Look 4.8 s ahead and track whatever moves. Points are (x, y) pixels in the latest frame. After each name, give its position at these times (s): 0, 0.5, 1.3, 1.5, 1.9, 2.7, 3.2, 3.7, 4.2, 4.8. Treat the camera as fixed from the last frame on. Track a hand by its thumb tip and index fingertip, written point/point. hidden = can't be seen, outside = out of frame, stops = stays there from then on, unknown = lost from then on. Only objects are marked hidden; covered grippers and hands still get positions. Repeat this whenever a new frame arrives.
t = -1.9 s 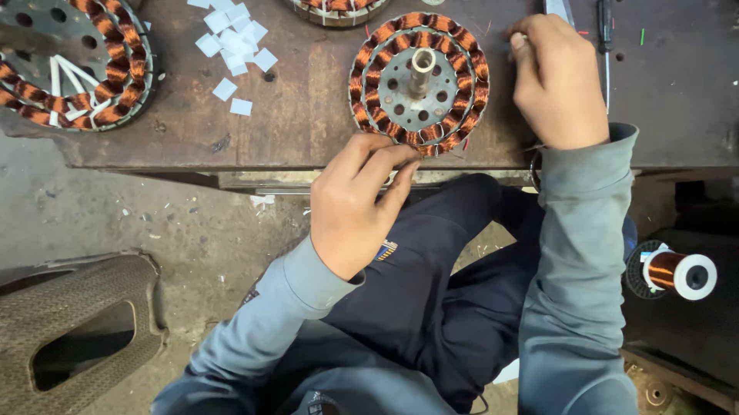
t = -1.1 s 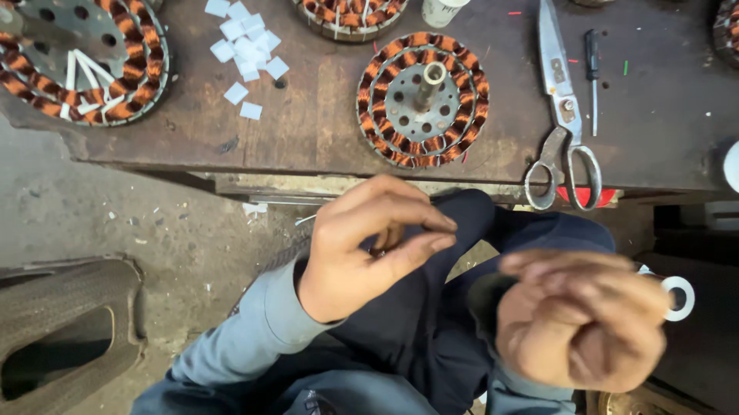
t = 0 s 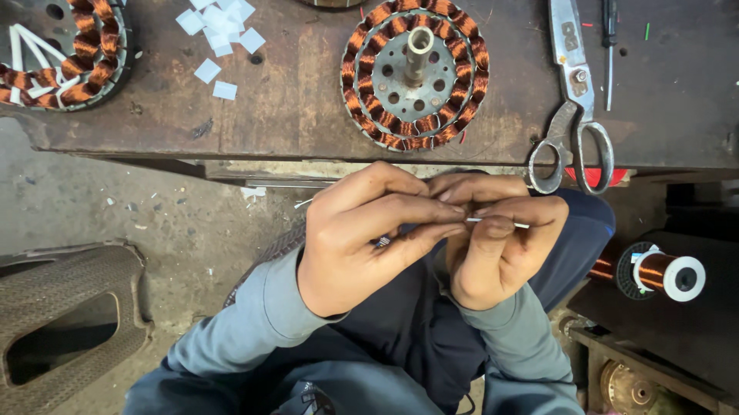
thin white insulation sleeve: (498, 221) (492, 217) (456, 188) (472, 186) (467, 187) (493, 199) (437, 195) (429, 201) (419, 189) (410, 177)
left hand: (443, 231)/(447, 208) (443, 225)/(445, 200) (397, 219)/(401, 173) (349, 182)/(354, 152) (312, 136)/(323, 129) (396, 193)/(392, 178) (411, 201)/(414, 187) (404, 197)/(406, 180) (390, 231)/(402, 211) (377, 237)/(383, 217)
right hand: (496, 224)/(497, 212) (485, 212)/(493, 203) (439, 187)/(467, 175) (451, 185)/(481, 179) (460, 190)/(475, 188) (472, 202)/(488, 190) (433, 198)/(444, 192) (454, 211)/(469, 209) (425, 236)/(438, 225) (423, 181)/(435, 175)

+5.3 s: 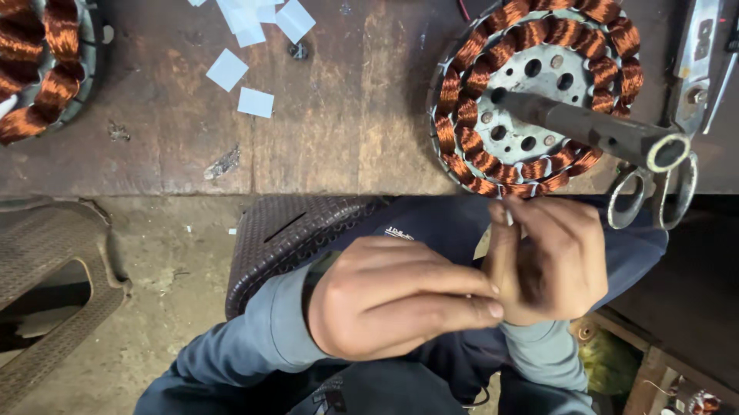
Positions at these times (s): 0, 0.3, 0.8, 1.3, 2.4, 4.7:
copper-wound fan stator with shaft: (531, 99) (534, 103) (542, 110) (561, 114) (562, 134) (556, 46)
thin white insulation sleeve: (507, 214) (524, 208) (508, 212) (508, 209) (524, 216) hidden
left hand: (471, 316)/(492, 309) (465, 257)/(485, 223) (456, 193)/(478, 161) (471, 201)/(493, 168) (476, 216)/(493, 190) unknown
right hand: (498, 197)/(520, 197) (505, 195)/(521, 191) (502, 206)/(520, 195) (507, 205)/(526, 202) (521, 217)/(539, 218) (729, 245)/outside

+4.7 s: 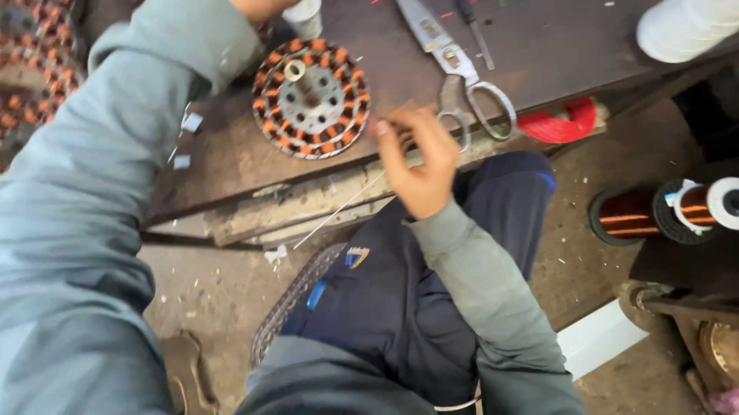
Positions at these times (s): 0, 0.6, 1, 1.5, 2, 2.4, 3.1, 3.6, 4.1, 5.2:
thin white insulation sleeve: hidden hidden (359, 216) (396, 145) (358, 162) (371, 167) (395, 175) stops
right hand: (384, 123)/(389, 119) (339, 219)/(339, 205) (346, 219)/(346, 204) (383, 147)/(394, 145) (344, 168)/(352, 163) (342, 176)/(349, 170) (382, 182)/(387, 173) (385, 170)/(389, 169) stops

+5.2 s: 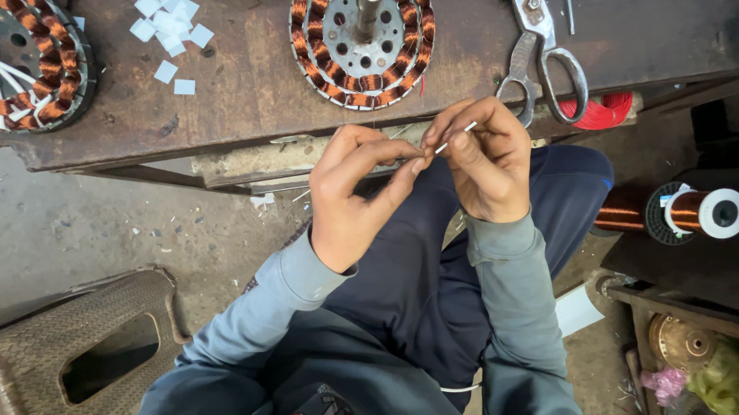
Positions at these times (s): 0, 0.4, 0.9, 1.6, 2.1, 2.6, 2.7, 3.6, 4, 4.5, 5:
copper-wound fan stator with shaft: (361, 37) (361, 37) (361, 37) (361, 37) (361, 37) (358, 50) (360, 54) (362, 70) stops
thin white insulation sleeve: (455, 137) (450, 140) (449, 135) (423, 145) (411, 158) (401, 149) (401, 149) (401, 149) (401, 149) (399, 139) (400, 136)
left hand: (415, 166)/(410, 149) (415, 160)/(408, 146) (412, 165)/(399, 142) (400, 153)/(398, 133) (387, 162)/(381, 144) (365, 139)/(363, 110) (365, 134)/(361, 108) (373, 187)/(382, 148) (386, 193)/(386, 163) (387, 195)/(388, 165) (380, 192)/(384, 162)
right hand: (459, 134)/(460, 130) (437, 146)/(455, 136) (439, 140)/(456, 131) (418, 151)/(431, 141) (427, 160)/(437, 147) (456, 166)/(466, 158) (462, 162)/(474, 158) (413, 195)/(426, 192) (396, 169)/(409, 143) (394, 136)/(403, 127) (394, 129)/(400, 126)

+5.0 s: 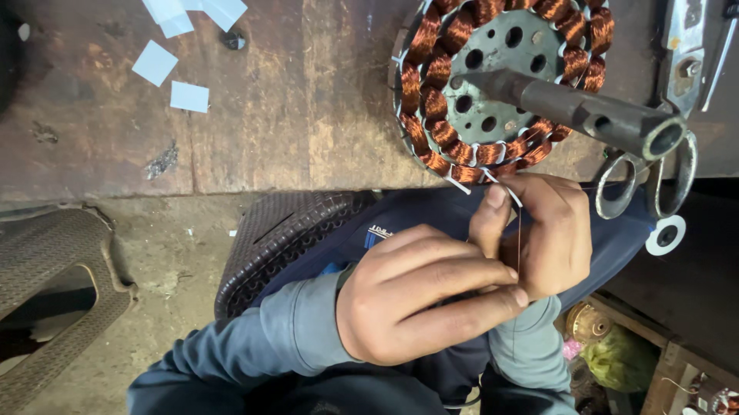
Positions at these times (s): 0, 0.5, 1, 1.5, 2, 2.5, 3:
copper-wound fan stator with shaft: (501, 83) (506, 85) (507, 84) (550, 103) (555, 148) (558, 159) (591, 146)
left hand: (486, 320)/(518, 298) (481, 317)/(514, 297) (491, 307)/(517, 290) (476, 209)/(486, 197) (468, 221)/(481, 227) (466, 236)/(480, 234) (490, 230)/(508, 224)
right hand: (501, 177)/(515, 180) (496, 178)/(512, 177) (498, 179)/(517, 178) (513, 190)/(535, 188) (524, 210)/(545, 217) (518, 223)/(538, 226) (539, 197)/(567, 200)

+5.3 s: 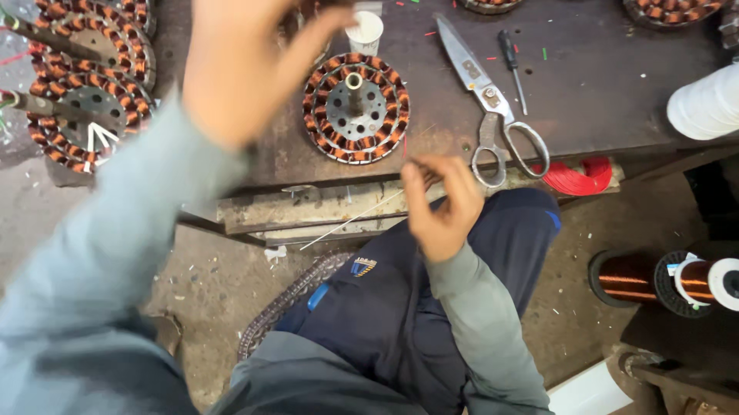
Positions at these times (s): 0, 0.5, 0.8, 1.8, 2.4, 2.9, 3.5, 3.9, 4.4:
thin white insulation sleeve: hidden (375, 195) (414, 175) (433, 153) (431, 155) (432, 156) (456, 152) (470, 147) (463, 143)
right hand: (407, 167)/(414, 156) (378, 207)/(383, 193) (419, 179)/(424, 172) (437, 153)/(443, 151) (436, 155)/(443, 154) (435, 155)/(444, 153) (465, 156)/(469, 149) (480, 149)/(478, 144) (476, 143)/(473, 140)

